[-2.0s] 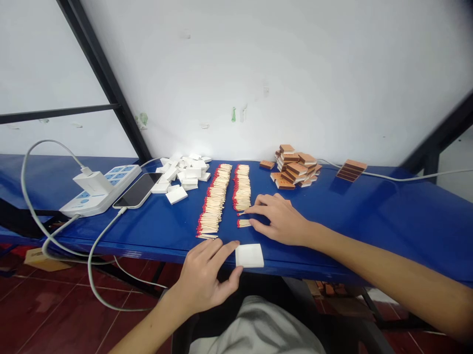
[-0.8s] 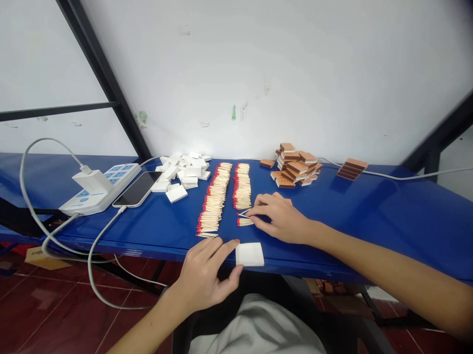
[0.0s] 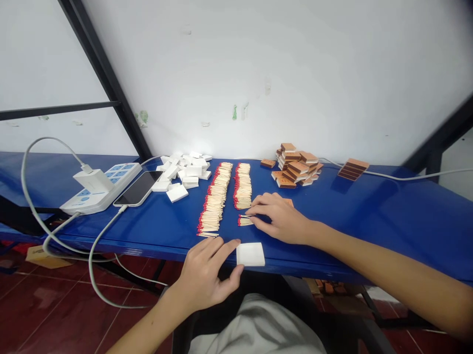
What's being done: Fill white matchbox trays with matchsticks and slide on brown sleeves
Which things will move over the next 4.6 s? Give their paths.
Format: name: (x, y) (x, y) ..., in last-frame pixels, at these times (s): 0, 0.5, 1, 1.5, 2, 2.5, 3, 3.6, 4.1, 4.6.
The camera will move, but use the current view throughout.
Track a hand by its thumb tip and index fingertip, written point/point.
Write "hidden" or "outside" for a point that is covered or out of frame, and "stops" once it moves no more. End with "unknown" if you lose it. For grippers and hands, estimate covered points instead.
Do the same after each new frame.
right hand: (252, 219)/(247, 220) (251, 222)/(245, 222) (252, 221)/(244, 221) (256, 214)/(253, 212) (255, 220)/(247, 219) (254, 220)/(245, 219) (253, 219)/(241, 209) (252, 220)/(243, 213) (252, 221)/(244, 214) (252, 220)/(247, 219)

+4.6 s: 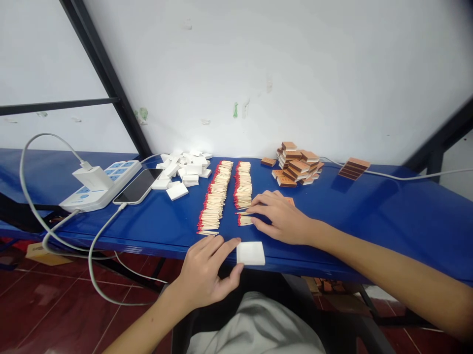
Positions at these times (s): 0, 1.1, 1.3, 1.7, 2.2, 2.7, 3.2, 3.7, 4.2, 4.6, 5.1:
right hand: (252, 219)/(247, 217) (252, 218)/(248, 218) (253, 219)/(248, 221) (252, 218)/(248, 217) (252, 218)/(247, 217) (252, 217)/(246, 214) (252, 218)/(246, 215) (250, 226)/(247, 221) (249, 224)/(246, 225) (248, 224)/(245, 227) (250, 225)/(248, 228)

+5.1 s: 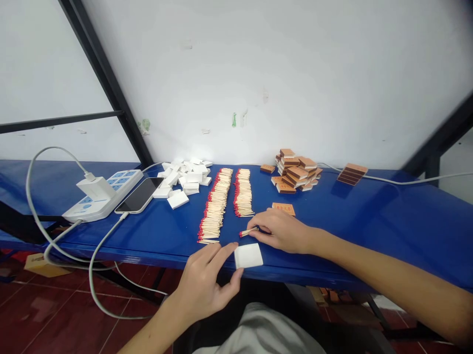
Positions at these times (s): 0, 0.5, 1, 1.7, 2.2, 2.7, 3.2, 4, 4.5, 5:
small bunch of red-tipped matchsticks: (248, 231) (250, 231) (247, 250) (248, 257) stops
single red-tipped matchstick: hidden hidden (249, 233) (249, 233) (249, 233) (249, 233) (249, 233) (252, 236) (248, 250) (247, 255)
right hand: (251, 233)/(249, 236) (252, 232)/(252, 235) (253, 256)/(249, 255) (253, 258)/(255, 263) (257, 260)/(259, 263) (256, 258)/(258, 263) (259, 262)/(258, 260) (256, 236)/(255, 239) (256, 247)/(255, 252) (249, 246)/(253, 251)

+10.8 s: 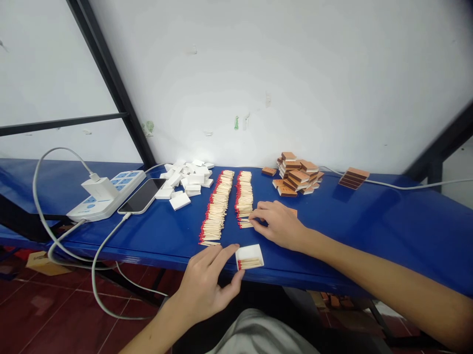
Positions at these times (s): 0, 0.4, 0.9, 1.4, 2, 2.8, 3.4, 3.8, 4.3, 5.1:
right hand: (253, 220)/(252, 224) (254, 220)/(250, 224) (251, 219)/(245, 211) (252, 221)/(247, 219) (251, 226)/(243, 218) (251, 230)/(244, 227) (250, 231)/(243, 220) (249, 233)/(243, 220) (250, 232)/(244, 224) (250, 233)/(243, 227)

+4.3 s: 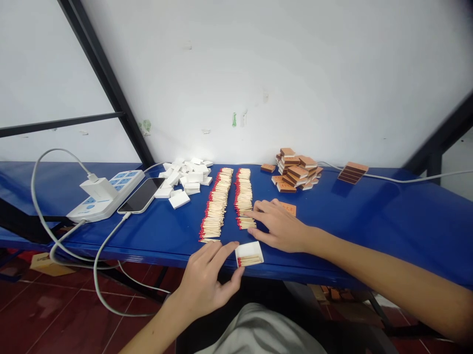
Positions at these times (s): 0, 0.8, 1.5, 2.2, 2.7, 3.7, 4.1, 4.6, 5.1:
right hand: (249, 229)/(244, 221) (249, 229)/(243, 224) (251, 228)/(244, 227) (251, 227)/(247, 227) (255, 226)/(258, 228) (252, 232)/(249, 235) (254, 232)/(250, 235) (254, 232)/(252, 237) (255, 229)/(255, 231)

